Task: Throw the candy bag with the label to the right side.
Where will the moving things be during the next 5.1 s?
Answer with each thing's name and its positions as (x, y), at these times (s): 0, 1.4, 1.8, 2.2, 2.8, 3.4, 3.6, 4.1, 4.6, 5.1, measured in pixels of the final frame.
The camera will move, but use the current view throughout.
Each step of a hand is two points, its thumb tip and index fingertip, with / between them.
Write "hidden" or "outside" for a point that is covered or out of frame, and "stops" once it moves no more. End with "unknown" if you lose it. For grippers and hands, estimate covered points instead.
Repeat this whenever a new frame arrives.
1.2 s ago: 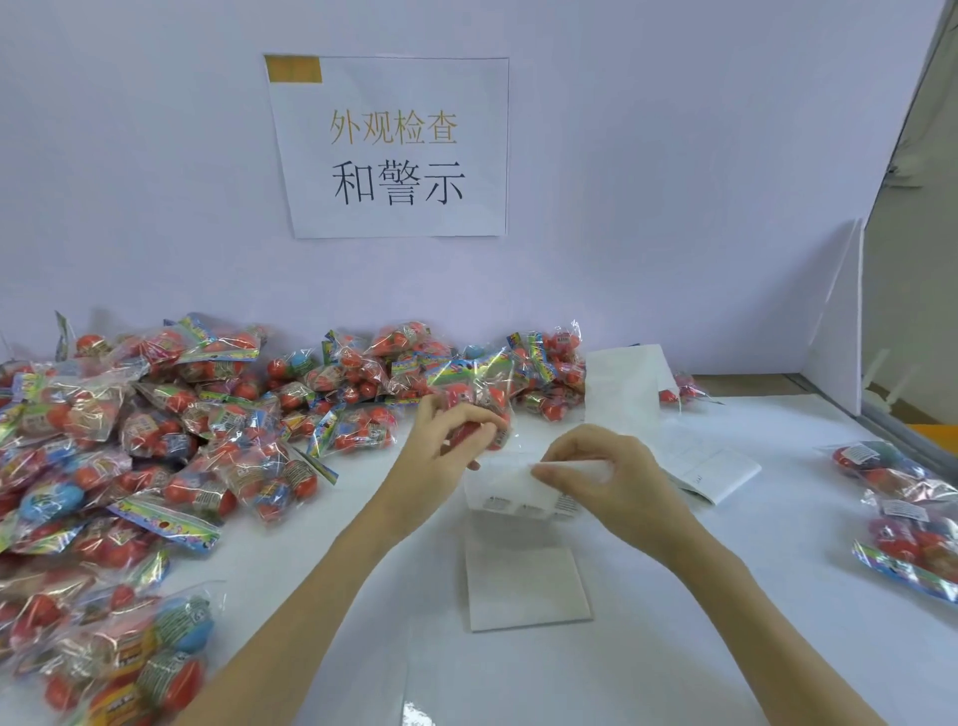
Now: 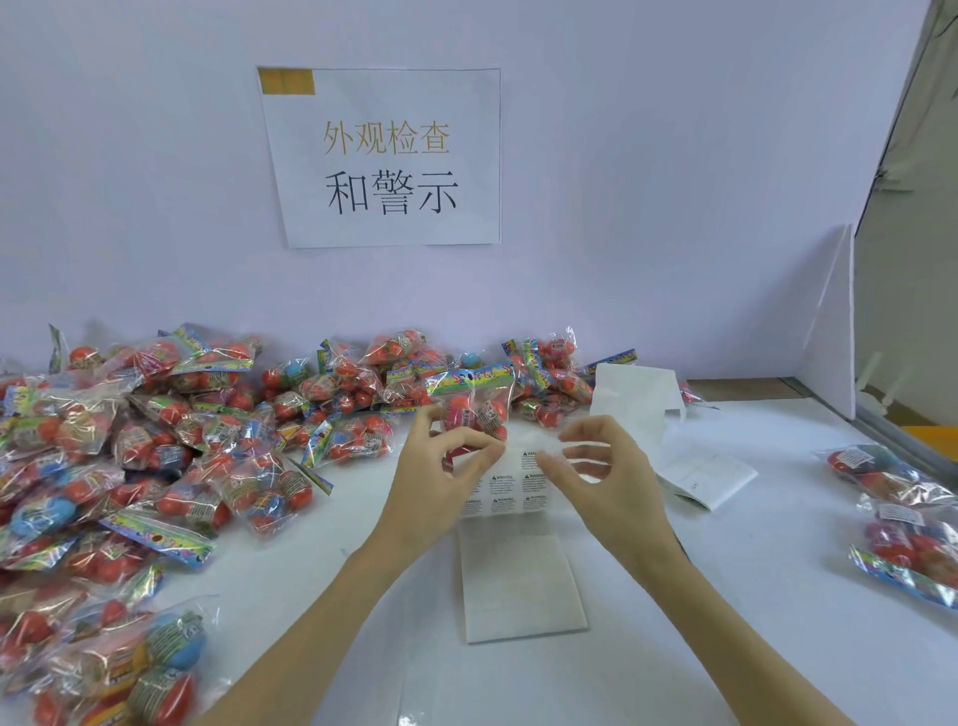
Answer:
clear bag of red candy eggs: (473, 404) (502, 417) (501, 407) (510, 424) (503, 430) (480, 406) (485, 419) (497, 419) (497, 421) (530, 448)
folded white label sheet strip: (516, 542) (517, 539) (519, 538) (511, 546) (500, 555) (505, 565) stops
left hand: (498, 445)/(499, 446) (512, 469)/(518, 452) (511, 458)/(512, 452) (507, 451)/(511, 484) (497, 452)/(507, 488) (474, 427)/(479, 377) (496, 448)/(493, 387) (492, 431)/(497, 385) (503, 441)/(507, 393) (516, 435)/(518, 418)
right hand: (541, 455)/(561, 439) (535, 461)/(530, 463) (544, 451)/(531, 436) (533, 469)/(530, 452) (524, 469)/(511, 461) (554, 441)/(550, 403) (546, 446)/(550, 412) (570, 424)/(586, 389) (559, 436)/(574, 401) (570, 423)/(567, 395)

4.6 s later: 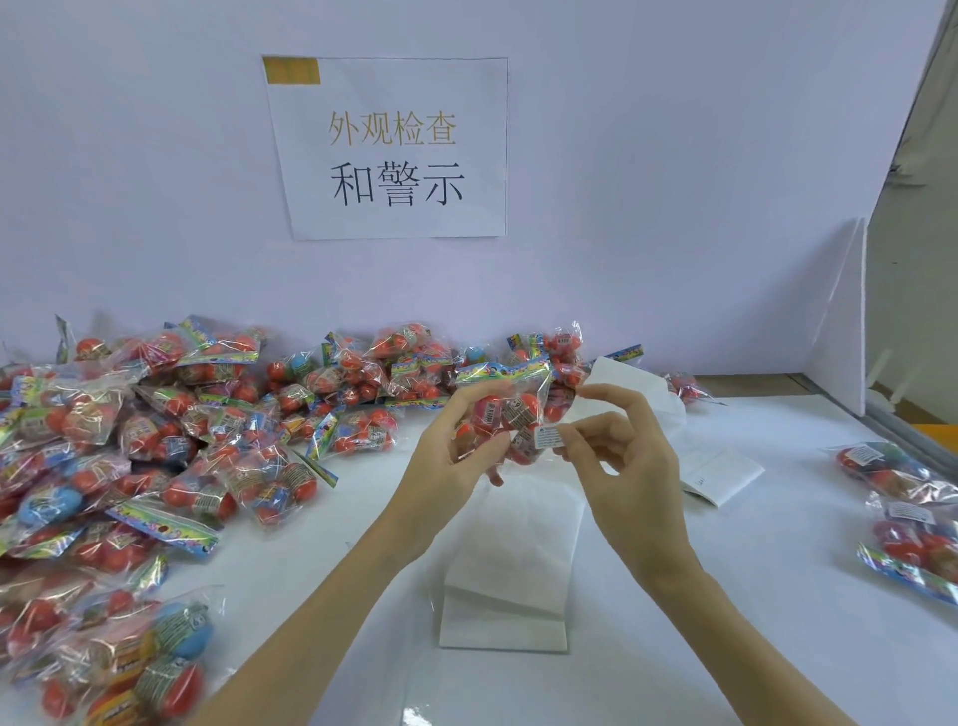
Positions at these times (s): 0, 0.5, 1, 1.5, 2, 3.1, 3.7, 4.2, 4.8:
clear bag of red candy eggs: (503, 415) (536, 443) (513, 430) (502, 421) (503, 416) (508, 415) (507, 415) (505, 458) (495, 428)
small white warning sticker: (548, 437) (555, 428) (562, 419) (535, 451) (535, 453) (539, 449) (538, 457) (537, 463) (528, 419)
left hand: (509, 435)/(513, 387) (522, 429)/(524, 412) (504, 454)/(509, 423) (492, 439)/(501, 409) (541, 448)/(502, 404) (532, 452)/(511, 411) (533, 444)/(509, 415) (481, 418)/(481, 422) (455, 396)/(458, 398)
right hand: (565, 431)/(581, 395) (577, 417)/(574, 389) (576, 413)/(596, 380) (547, 444)/(568, 400) (540, 449)/(557, 406) (555, 437)/(529, 438) (544, 438)/(527, 437) (552, 442)/(536, 440) (522, 473)/(521, 443)

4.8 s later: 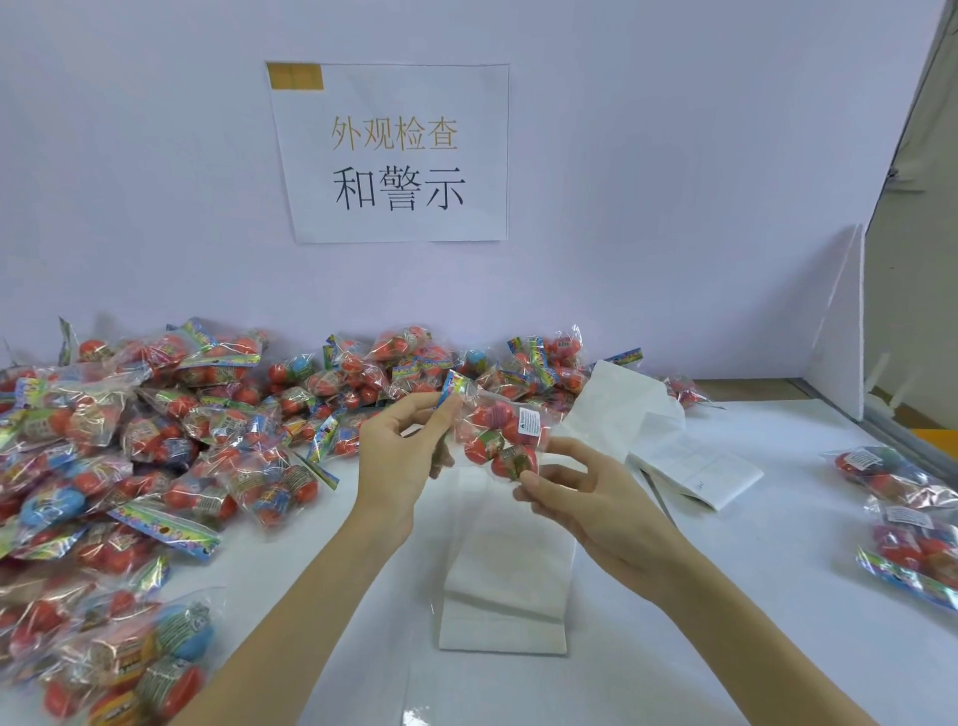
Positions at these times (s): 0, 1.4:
left hand: (456, 399)/(458, 401) (451, 431)/(470, 472)
right hand: (522, 476)/(521, 446) (687, 372)/(626, 331)

